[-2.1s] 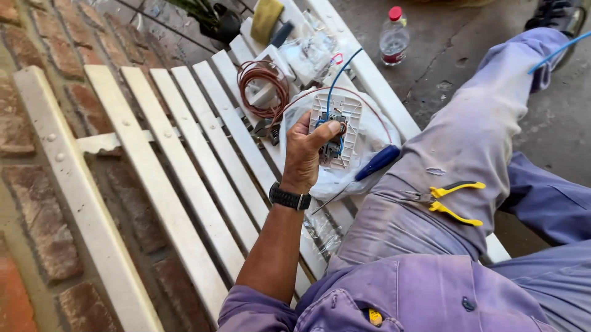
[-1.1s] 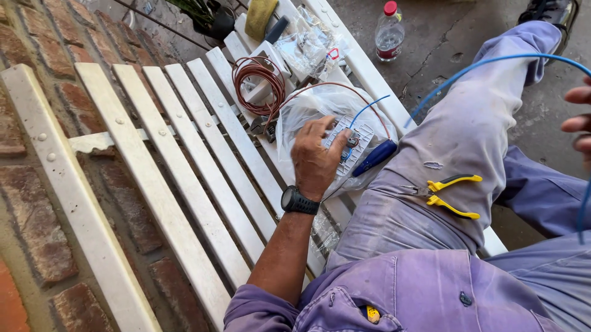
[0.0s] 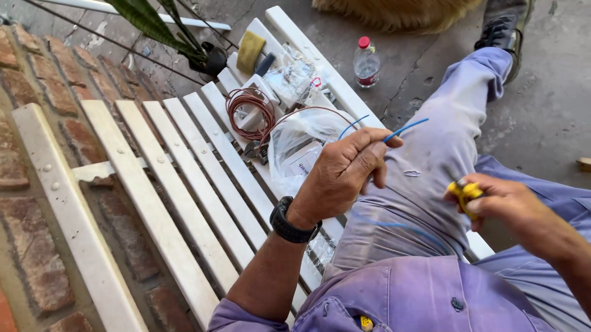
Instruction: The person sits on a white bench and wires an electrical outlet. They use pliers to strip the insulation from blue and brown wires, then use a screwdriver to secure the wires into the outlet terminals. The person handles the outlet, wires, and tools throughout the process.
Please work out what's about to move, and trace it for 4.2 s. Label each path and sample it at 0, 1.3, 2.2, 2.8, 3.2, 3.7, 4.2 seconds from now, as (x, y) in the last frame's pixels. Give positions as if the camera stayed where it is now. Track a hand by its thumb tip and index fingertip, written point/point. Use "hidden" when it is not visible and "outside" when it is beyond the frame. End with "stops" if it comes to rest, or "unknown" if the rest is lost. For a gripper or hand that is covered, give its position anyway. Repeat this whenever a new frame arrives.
long blue wire: (392, 136) (419, 220) (423, 218) (427, 216) (424, 214) (421, 215) (422, 223)
yellow-handled pliers: (464, 195) (467, 173) (466, 178) (463, 175) (459, 177) (459, 178) (471, 181)
left hand: (383, 148)/(400, 148) (431, 161)/(449, 152) (442, 174)/(445, 167) (442, 169)/(443, 162) (438, 167)/(442, 164) (436, 168)/(440, 164) (443, 177)/(446, 186)
right hand: (469, 208)/(450, 201) (452, 184)/(446, 176) (456, 187)/(472, 169) (465, 196)/(463, 166) (458, 197)/(455, 170) (448, 181)/(464, 180) (462, 178)/(471, 164)

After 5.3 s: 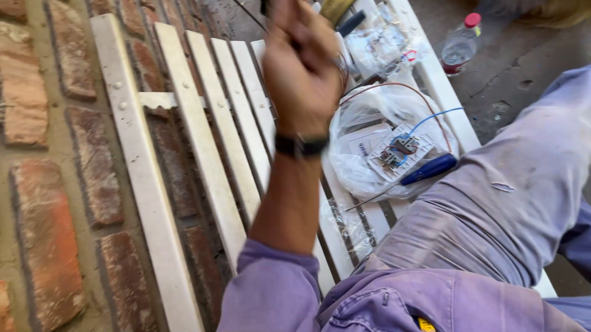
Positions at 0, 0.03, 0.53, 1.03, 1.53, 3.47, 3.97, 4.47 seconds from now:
white electrical outlet: (400, 153) (400, 153) (400, 153) (400, 153) (400, 153) (409, 149) (412, 153) (430, 134)
yellow-handled pliers: hidden hidden hidden outside (469, 244) stops
coiled brown wire: (346, 89) (346, 89) (346, 89) (346, 89) (369, 45) hidden hidden (341, 110)
left hand: (293, 6)/(301, 33) outside/(280, 28) (263, 53)/(246, 66) (416, 89)/(408, 79) (371, 43)/(363, 53) (422, 169)/(390, 135) (413, 176)/(395, 135) (447, 164)/(412, 111)

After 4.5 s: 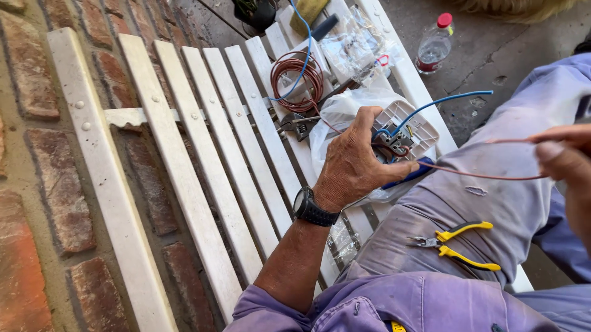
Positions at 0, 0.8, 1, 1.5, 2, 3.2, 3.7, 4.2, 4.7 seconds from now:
white electrical outlet: (403, 136) (429, 157) (429, 156) (431, 158) (430, 159) (434, 160) stops
left hand: (419, 167)/(383, 114) (447, 193)/(422, 127) (447, 193)/(422, 126) (448, 195)/(426, 127) (448, 195)/(426, 128) (448, 189)/(426, 130) (450, 189)/(428, 131) (448, 188)/(427, 134) (453, 189)/(427, 145)
right hand: (542, 146)/(536, 136) (477, 172)/(474, 167) (476, 171)/(471, 167) (474, 173)/(467, 169) (473, 172)/(467, 170) (473, 162)/(476, 177) (469, 169)/(474, 180) (460, 174)/(465, 180) (464, 172)/(460, 174)

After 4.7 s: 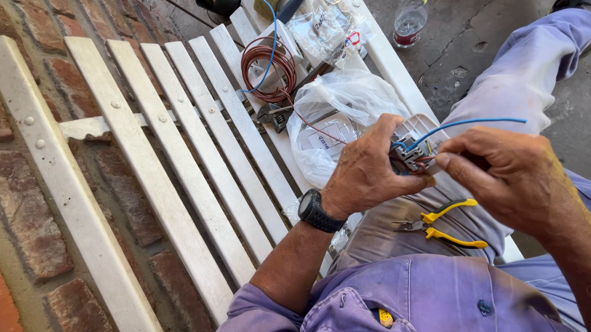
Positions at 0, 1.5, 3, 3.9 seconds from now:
white electrical outlet: (416, 147) (447, 160) (447, 167) (449, 161)
coiled brown wire: (291, 102) (300, 106) (297, 108) (287, 116)
left hand: (433, 178)/(403, 133) (449, 173)/(461, 151) (453, 173)/(472, 160) (456, 174)/(472, 161)
right hand: (443, 158)/(439, 160) (479, 148)/(472, 150) (476, 151)/(461, 151) (543, 155)/(545, 149)

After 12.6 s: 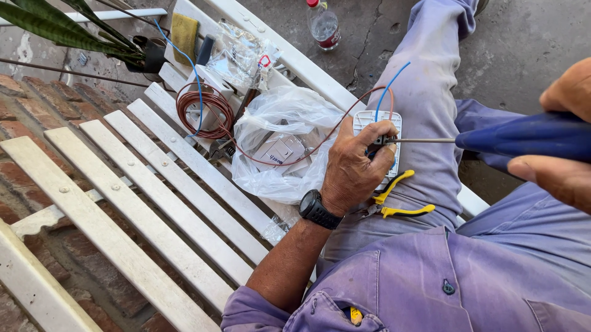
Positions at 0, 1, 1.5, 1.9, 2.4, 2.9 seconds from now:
white electrical outlet: (380, 143) (377, 137) (374, 136) (375, 137) (371, 137) (358, 135)
coiled brown wire: (235, 143) (225, 148) (221, 147) (220, 151) (217, 150) (212, 148)
blue-handled screwdriver: (494, 139) (497, 146) (497, 149) (477, 147) (495, 147) (502, 138)
left hand: (391, 147)/(395, 131) (387, 148)/(394, 133) (386, 151)/(393, 133) (386, 151)/(393, 134) (384, 152)/(391, 134) (370, 138)/(326, 90)
right hand: (517, 156)/(548, 104) (510, 167)/(545, 140) (507, 152)/(550, 164) (531, 141)/(536, 147) (503, 148)/(546, 150) (509, 145)/(547, 144)

